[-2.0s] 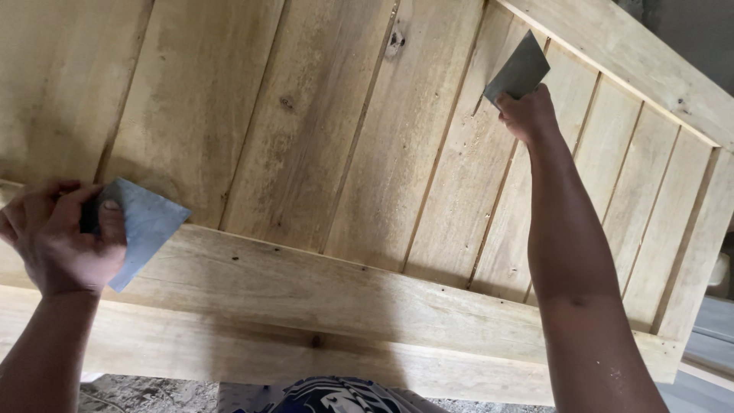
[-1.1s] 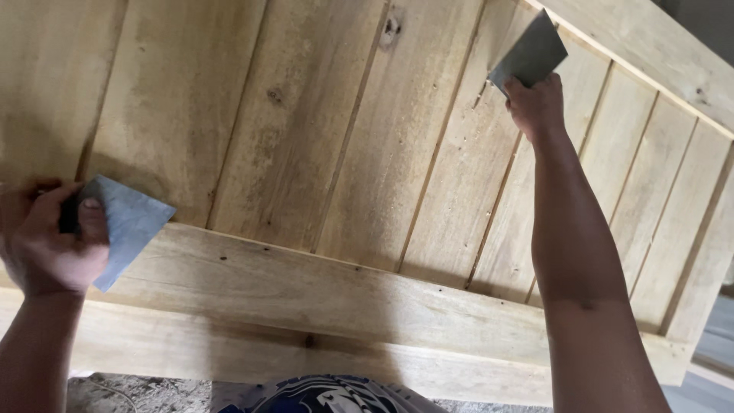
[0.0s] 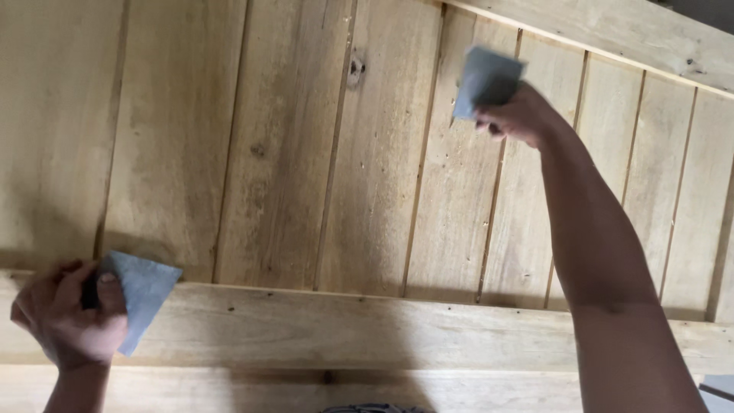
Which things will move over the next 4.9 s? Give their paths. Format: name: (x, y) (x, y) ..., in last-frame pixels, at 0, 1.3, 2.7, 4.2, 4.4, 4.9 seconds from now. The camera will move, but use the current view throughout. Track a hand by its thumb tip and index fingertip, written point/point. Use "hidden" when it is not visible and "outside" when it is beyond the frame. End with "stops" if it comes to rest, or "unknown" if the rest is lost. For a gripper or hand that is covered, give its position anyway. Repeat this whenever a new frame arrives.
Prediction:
dark gray metal scraper: (487, 83) (512, 20) (502, 48) (460, 29) outside outside
left hand: (101, 290)/(97, 283) (95, 294)/(91, 284) (103, 285)/(97, 279) (468, 57)/(456, 74) (471, 20)/(458, 39) (473, 15)/(461, 33)
right hand: (484, 103)/(485, 95) (491, 35)/(507, 30) (477, 65)/(495, 64) (575, 145)/(602, 120) (570, 147)/(589, 124) (570, 147)/(589, 125)

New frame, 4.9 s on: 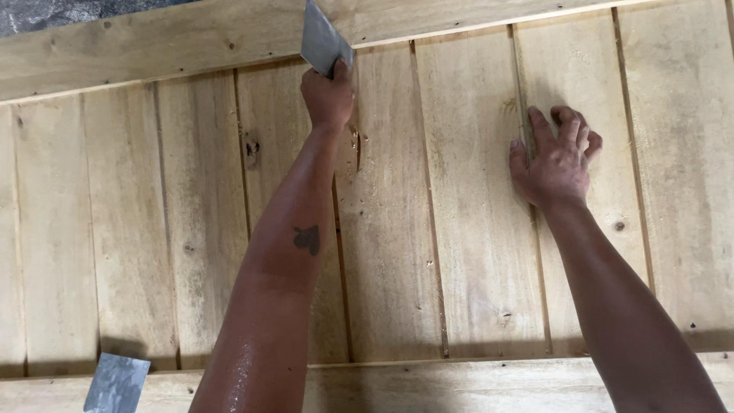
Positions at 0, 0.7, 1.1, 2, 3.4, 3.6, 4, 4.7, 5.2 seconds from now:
dark gray metal scraper: (325, 42) (330, 48) (323, 51) (337, 80) (305, 126) (320, 80) (336, 55) (358, 84) (367, 93)
left hand: (342, 60)/(345, 79) (343, 63)/(341, 74) (340, 72)/(328, 74) (344, 103)/(333, 107) (331, 139)/(333, 160) (340, 93)/(336, 109) (350, 77)/(341, 88) (365, 102)/(363, 106) (367, 127)/(364, 124)

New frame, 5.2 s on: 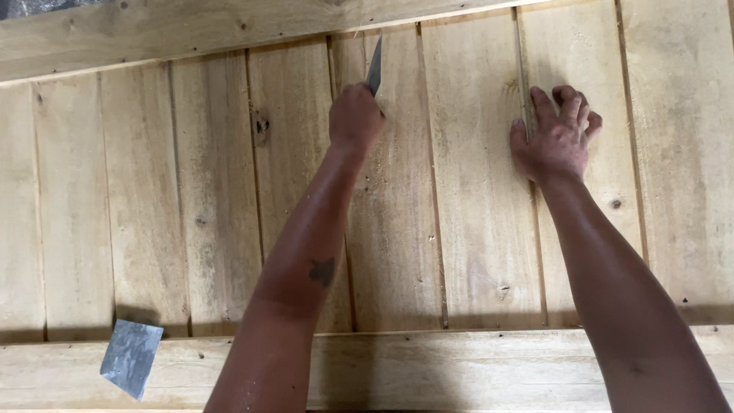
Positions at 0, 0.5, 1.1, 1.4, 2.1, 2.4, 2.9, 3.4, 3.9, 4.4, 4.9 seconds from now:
dark gray metal scraper: (374, 71) (382, 185) (391, 89) (386, 81) (379, 37) (375, 31) (357, 49) (372, 62) (367, 87) (370, 127) (435, 113)
left hand: (373, 104)/(370, 101) (384, 195)/(374, 172) (357, 125)/(345, 97) (354, 113)/(348, 110) (293, 99)/(300, 112) (308, 109)/(299, 120) (312, 107)/(302, 112) (318, 107)/(309, 113) (318, 108)/(312, 112) (320, 107)/(314, 111) (365, 102)/(359, 88)
right hand: (518, 127)/(537, 91) (483, 149)/(514, 99) (386, 93)/(382, 109) (376, 92)/(381, 105) (373, 57)/(367, 64) (369, 51)/(368, 64) (355, 71)/(360, 75) (365, 84)/(378, 76) (358, 108)/(364, 111) (362, 149)/(374, 141) (412, 118)/(420, 112)

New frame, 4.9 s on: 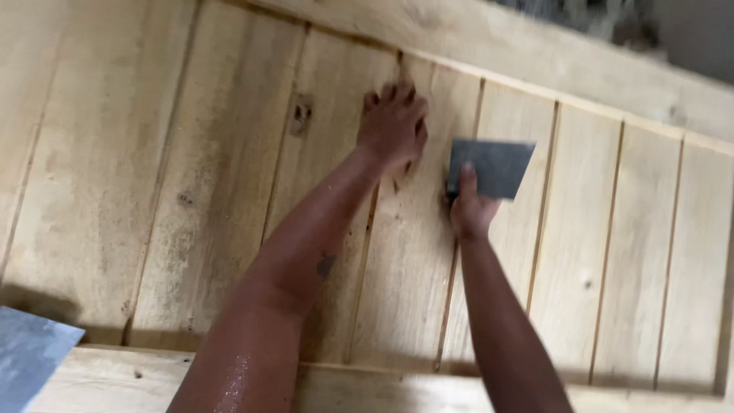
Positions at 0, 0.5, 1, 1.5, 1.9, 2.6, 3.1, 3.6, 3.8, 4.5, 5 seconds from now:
dark gray metal scraper: (487, 169) (482, 100) (468, 57) (453, 69) (446, 102) (471, 63) (464, 69) (472, 72) (475, 78) (474, 78) (469, 75)
left hand: (418, 134)/(415, 117) (383, 179)/(385, 170) (384, 168)/(381, 158) (385, 166)/(380, 159) (384, 164)/(379, 156) stops
right hand: (466, 167)/(470, 163) (459, 112)/(463, 106) (454, 72)/(465, 69) (437, 85)/(454, 78) (439, 110)/(441, 102) (451, 77)/(455, 75) (451, 85)/(463, 78) (454, 83)/(458, 80) (457, 86)/(467, 81) (456, 87)/(466, 83) (454, 78)/(452, 79)

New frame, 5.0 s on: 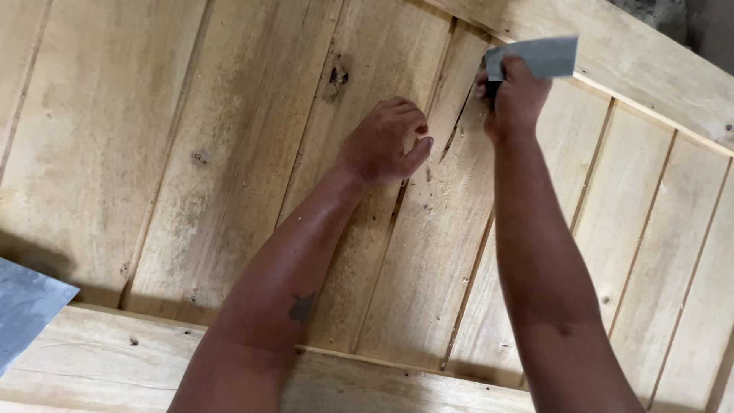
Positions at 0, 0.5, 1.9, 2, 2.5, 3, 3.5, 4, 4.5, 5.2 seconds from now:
dark gray metal scraper: (530, 60) (528, 51) (512, 54) (506, 50) (515, 44) (512, 29) (524, 44) (516, 25) (516, 56) (543, 124)
left hand: (425, 140)/(418, 137) (426, 130)/(424, 124) (463, 18)/(465, 7) (459, 32)/(463, 18) (447, 44)/(449, 34) (449, 44)/(449, 33) (428, 87)/(431, 73) (412, 123)/(416, 107) (415, 119)/(417, 104) (425, 103)/(424, 83)
right hand: (513, 61)/(509, 61) (506, 58)/(510, 56) (489, 68)/(517, 88) (487, 72)/(502, 93) (492, 56)/(496, 57) (487, 48)/(489, 52) (505, 58)/(506, 65) (502, 53)/(512, 64) (494, 80)/(497, 85) (514, 126)/(512, 124)

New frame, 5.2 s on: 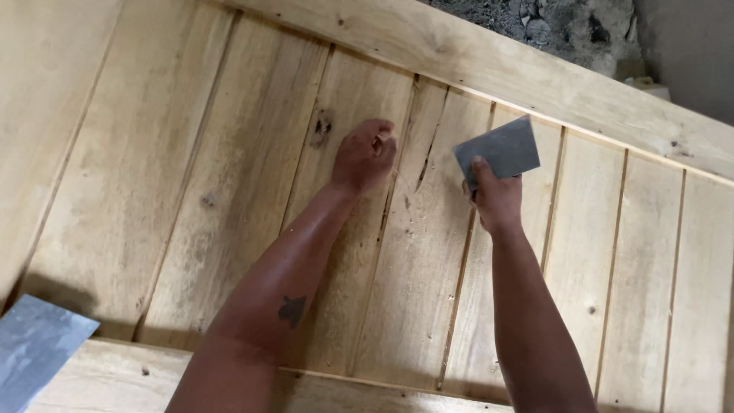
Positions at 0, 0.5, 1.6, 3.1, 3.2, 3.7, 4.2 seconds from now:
dark gray metal scraper: (498, 151) (492, 111) (485, 129) (454, 145) (450, 153) (467, 129) (458, 104)
left hand: (395, 142)/(393, 127) (435, 128)/(428, 121) (381, 241)/(389, 232) (371, 221)/(373, 201) (370, 219)/(372, 200) (365, 212)/(364, 201) (365, 212)/(365, 195)
right hand: (473, 155)/(473, 154) (475, 117)/(475, 118) (469, 135)/(468, 128) (435, 166)/(446, 156) (429, 173)/(441, 166) (450, 146)/(448, 151) (445, 128)/(448, 132)

